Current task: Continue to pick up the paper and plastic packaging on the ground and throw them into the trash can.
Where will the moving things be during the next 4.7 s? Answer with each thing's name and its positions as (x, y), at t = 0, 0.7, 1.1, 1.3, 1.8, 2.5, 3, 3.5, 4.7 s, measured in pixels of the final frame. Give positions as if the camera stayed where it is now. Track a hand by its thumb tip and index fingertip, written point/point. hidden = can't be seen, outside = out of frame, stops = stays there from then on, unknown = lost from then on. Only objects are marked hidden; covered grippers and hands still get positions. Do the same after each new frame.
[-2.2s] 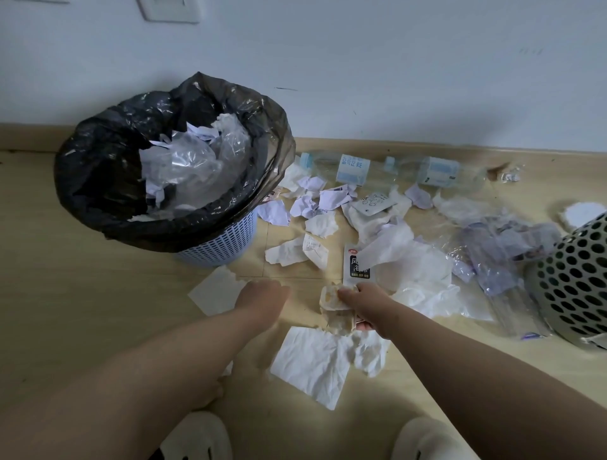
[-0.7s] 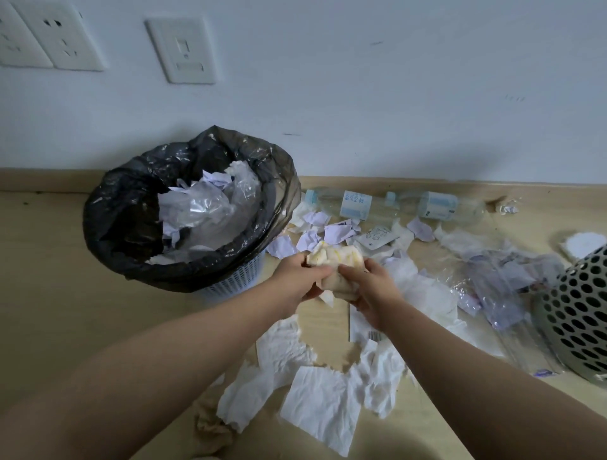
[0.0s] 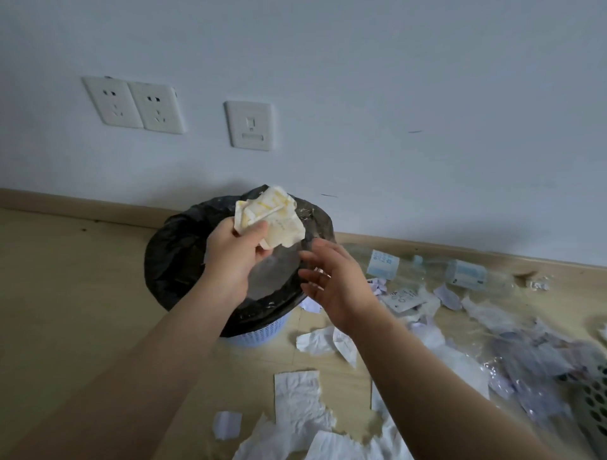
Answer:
yellow-stained tissue wad: (270, 216) (262, 281) (254, 282) stops
long white tissue: (289, 415) (289, 415) (289, 415) (289, 415) (286, 423) (324, 373) (335, 410) (330, 407) (266, 399)
square white tissue: (334, 448) (334, 448) (334, 448) (334, 448) outside (379, 371) (393, 417) (425, 378) outside
left hand: (263, 222)/(262, 216) (277, 292)/(274, 287) (294, 252)/(300, 239) (322, 330)/(340, 333) outside (315, 352)/(307, 352) (337, 375)/(341, 367) (312, 408)/(314, 406) (258, 390)/(262, 390)
right hand: (308, 245)/(306, 243) (307, 264)/(305, 262) (316, 295)/(315, 292) (323, 354)/(322, 349) outside/(318, 447) (385, 346)/(380, 348) (400, 385)/(403, 395) (431, 364)/(431, 366) (350, 443)/(343, 430)

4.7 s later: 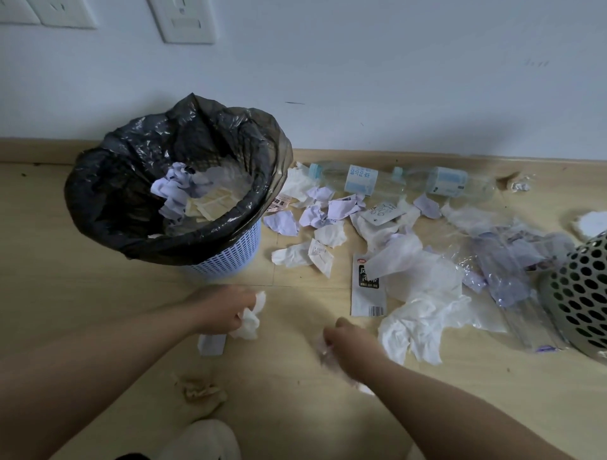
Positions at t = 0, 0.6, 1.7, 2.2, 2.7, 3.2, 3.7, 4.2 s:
long white tissue: (249, 318) (245, 340) (210, 87) (195, 148) (184, 192) stops
square white tissue: (340, 362) (330, 389) (257, 105) (234, 183) (236, 173) stops
small folded lilac paper scrap: (211, 344) (211, 344) (211, 344) (211, 344) (211, 344) (281, 318) (300, 304) (320, 289)
crumpled white tissue: (410, 332) (410, 332) (410, 332) (410, 332) (410, 332) (395, 367) (371, 383) (371, 383)
white snack packet with black label: (368, 285) (368, 285) (368, 285) (368, 285) (368, 285) (368, 285) (344, 288) (349, 276)
clear plastic bag: (465, 299) (465, 299) (465, 299) (465, 299) (465, 299) (465, 299) (430, 298) (437, 295)
thin white tissue: (393, 254) (393, 254) (393, 254) (393, 254) (393, 254) (393, 254) (372, 269) (393, 259)
large white tissue: (429, 280) (429, 280) (429, 280) (429, 280) (429, 280) (429, 280) (391, 320) hidden
left hand: (239, 310)/(244, 310) (240, 355)/(247, 345) (215, 95)/(214, 97) (216, 158)/(218, 147) (338, 240)/(342, 236) (264, 320)/(274, 307) (297, 279)/(296, 280) (309, 260)/(315, 257)
right hand: (332, 345)/(326, 335) (313, 349)/(304, 347) (278, 90)/(288, 79) (265, 177)/(251, 172) (395, 270)/(384, 261) (374, 348)/(357, 309) (350, 289)/(346, 277) (369, 276)/(369, 261)

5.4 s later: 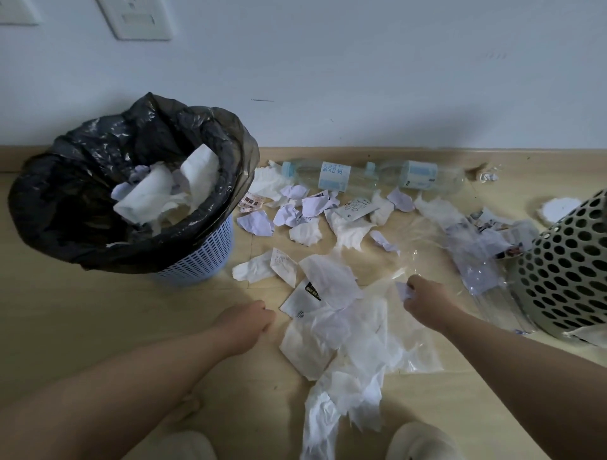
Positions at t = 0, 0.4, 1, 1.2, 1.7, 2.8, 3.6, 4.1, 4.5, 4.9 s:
small folded lilac paper scrap: hidden (259, 317) (256, 314) (260, 309) hidden (297, 302) hidden hidden hidden hidden
thin white tissue: (331, 278) (331, 278) (331, 278) (331, 278) (331, 278) (331, 278) (331, 278) (301, 271) (305, 255) (287, 253)
lilac paper scrap: (404, 290) (359, 286) (347, 290) (350, 282) (338, 288) (301, 301) (313, 340) (341, 323) (363, 309) (384, 297)
narrow lilac paper scrap: (383, 242) (383, 242) (383, 242) (383, 242) (383, 242) (383, 242) (383, 242) (383, 242) (370, 238) (365, 236)
left hand: (256, 320)/(263, 329) (244, 315)/(258, 309) (255, 303)/(250, 309) (256, 301)/(255, 305) (246, 304)/(263, 307) (302, 277)/(304, 283) (301, 339)/(307, 322) (288, 287)/(297, 275) (308, 272)/(317, 261) (293, 262)/(299, 253)
right hand: (411, 296)/(412, 298) (354, 282)/(364, 294) (349, 290)/(339, 268) (354, 285)/(343, 260) (347, 314)/(328, 299) (316, 297)/(306, 296) (320, 333)/(321, 328) (364, 284)/(365, 289) (375, 247)/(375, 248) (360, 255)/(368, 259)

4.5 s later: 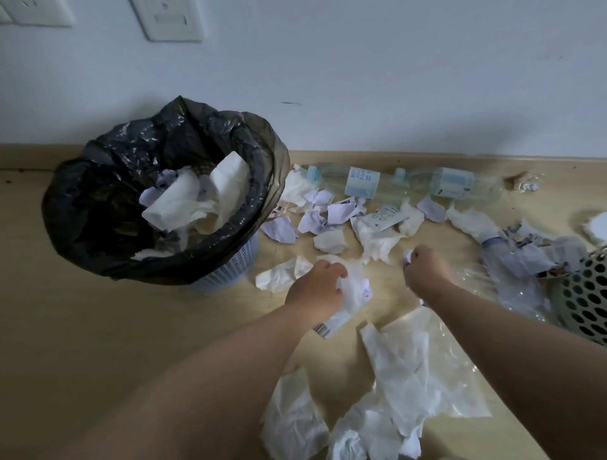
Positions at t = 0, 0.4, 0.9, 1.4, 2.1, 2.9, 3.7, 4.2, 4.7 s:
thin white tissue: (349, 285) (341, 283) (346, 281) (278, 273) (285, 307) (278, 335) (276, 344) stops
lilac paper scrap: (392, 327) (416, 316) (429, 317) (408, 329) (413, 329) (398, 336) (372, 302) (257, 191) (207, 176)
narrow lilac paper scrap: (409, 258) (401, 255) (431, 260) (411, 268) (414, 272) (397, 282) (371, 259) (235, 145) (183, 159)
torn lilac paper piece: (366, 290) (366, 290) (363, 292) (336, 292) (297, 291) (303, 310) (338, 255) (208, 140) (161, 186)
left hand: (335, 285)/(344, 274) (319, 274)/(325, 263) (338, 286)/(359, 274) (310, 283)/(301, 280) (290, 256)/(281, 256) (299, 287)/(307, 290) (332, 240)/(331, 245) (186, 128)/(187, 135) (115, 154)/(132, 170)
right hand: (406, 261)/(406, 261) (389, 268)/(396, 273) (424, 282)/(419, 259) (382, 291)/(390, 298) (381, 288)/(387, 295) (364, 291)/(368, 303) (347, 257)/(349, 259) (248, 124)/(242, 143) (199, 117)/(201, 141)

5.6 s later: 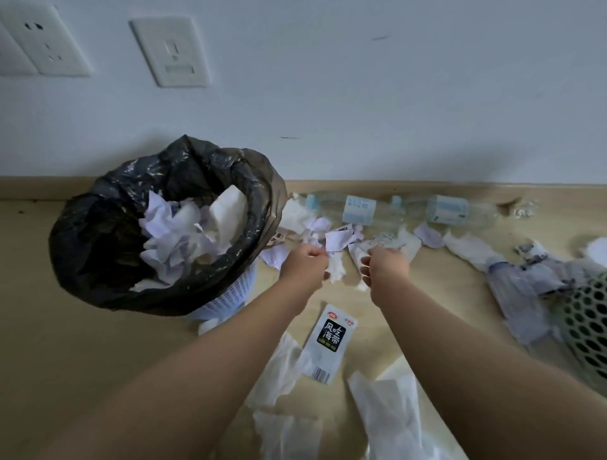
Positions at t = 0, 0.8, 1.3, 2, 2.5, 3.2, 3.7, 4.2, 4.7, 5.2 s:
crumpled lilac paper piece: (275, 256) (275, 256) (275, 256) (275, 256) (278, 287) (283, 337) (281, 327) (279, 317) (288, 320) (299, 323)
creased lilac paper piece: (341, 238) (331, 225) (345, 231) (374, 332) (393, 407) stops
twisted lilac paper scrap: hidden hidden hidden (312, 349) (293, 375) (293, 375) (293, 375) (293, 375) (293, 375) (270, 395)
small crumpled lilac paper: (318, 226) (322, 222) (324, 236) (319, 306) (311, 325) (343, 329) (348, 340) (354, 350) (352, 334) (351, 319)
red-patterned wrapper: (275, 237) (275, 237) (275, 237) (275, 237) (275, 237) (275, 237) (275, 237) (305, 277) (308, 309) (308, 309)
gray printed sachet: (383, 245) (383, 245) (395, 254) (424, 318) stops
wrinkled white tissue: (296, 216) (296, 216) (296, 216) (296, 288) (297, 313) (302, 317) (293, 315) (285, 296) (257, 337) (257, 337)
left hand: (322, 256)/(330, 257) (332, 246)/(329, 216) (337, 267)/(324, 242) (309, 332)/(319, 309) (279, 294)/(294, 288) (278, 320)/(277, 315) (271, 362)/(297, 333) (259, 321)/(277, 313) (279, 343)/(318, 332) (276, 365)/(287, 358)
right hand: (371, 257)/(363, 251) (332, 244)/(337, 220) (340, 264)/(337, 239) (386, 339)/(362, 319) (377, 340)/(375, 343) (356, 341)/(347, 326) (364, 376)/(336, 344) (372, 353)/(359, 333) (373, 375)/(345, 349) (370, 340)/(354, 335)

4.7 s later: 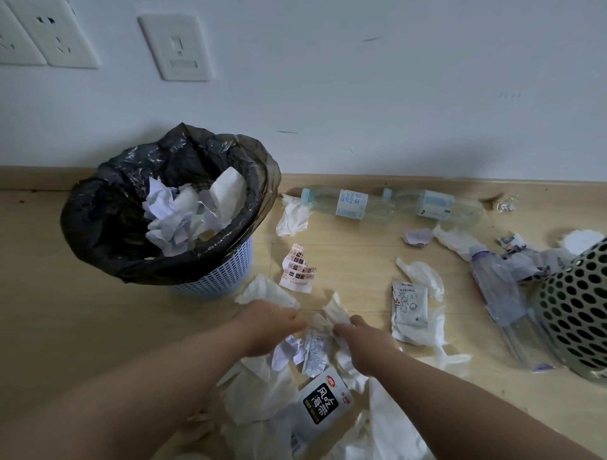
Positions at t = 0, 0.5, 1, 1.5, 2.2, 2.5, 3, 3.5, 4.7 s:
crumpled lilac paper piece: (283, 299) (294, 301) (305, 303) (277, 166) (206, 193) (208, 217) stops
creased lilac paper piece: (375, 349) (375, 349) (375, 349) (375, 349) (375, 349) (375, 349) (375, 349) (379, 367) (332, 306)
twisted lilac paper scrap: (287, 352) (265, 369) hidden hidden hidden hidden hidden hidden hidden
small crumpled lilac paper: (343, 315) (342, 301) (340, 287) (312, 183) (232, 184) stops
left hand: (274, 322)/(311, 313) (270, 344)/(281, 338) (303, 273)/(306, 269) (262, 145)/(264, 144) (190, 173)/(204, 177) (202, 163)/(216, 158) (338, 287)/(340, 288) (288, 343)/(306, 318) (322, 292)/(325, 294)
right hand: (361, 352)/(336, 330) (359, 319)/(345, 316) (341, 275)/(338, 271) (320, 176)/(319, 169) (232, 167)/(234, 165) (276, 190)/(264, 188) (346, 288)/(340, 296) (370, 375)/(345, 336) (328, 306)/(328, 304)

